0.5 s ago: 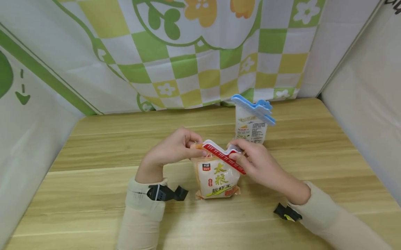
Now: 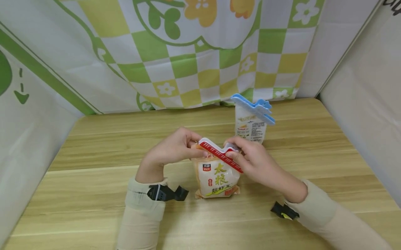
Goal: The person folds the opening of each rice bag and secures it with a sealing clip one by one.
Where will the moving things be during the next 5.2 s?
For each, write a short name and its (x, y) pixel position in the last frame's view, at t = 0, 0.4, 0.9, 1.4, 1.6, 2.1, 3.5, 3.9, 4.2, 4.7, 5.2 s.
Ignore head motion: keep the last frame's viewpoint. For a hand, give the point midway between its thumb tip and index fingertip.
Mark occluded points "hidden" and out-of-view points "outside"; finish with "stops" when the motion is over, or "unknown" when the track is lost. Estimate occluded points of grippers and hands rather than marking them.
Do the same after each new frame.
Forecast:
orange and white rice bag: (217, 176) (216, 176) (216, 175) (217, 177) (215, 171) (215, 168) (202, 160) (196, 150) (192, 146) (187, 139) (186, 136)
red and white sealing clip: (221, 154) (220, 153) (221, 152) (221, 154) (220, 151) (219, 148) (207, 142) (200, 134) (196, 131) (191, 124) (189, 120)
left hand: (203, 153) (203, 153) (202, 147) (201, 150) (200, 147) (197, 152) (188, 163) (181, 153) (177, 149) (173, 141) (173, 140)
right hand: (220, 150) (220, 154) (230, 168) (232, 169) (230, 165) (226, 167) (212, 161) (204, 151) (201, 147) (196, 141) (195, 139)

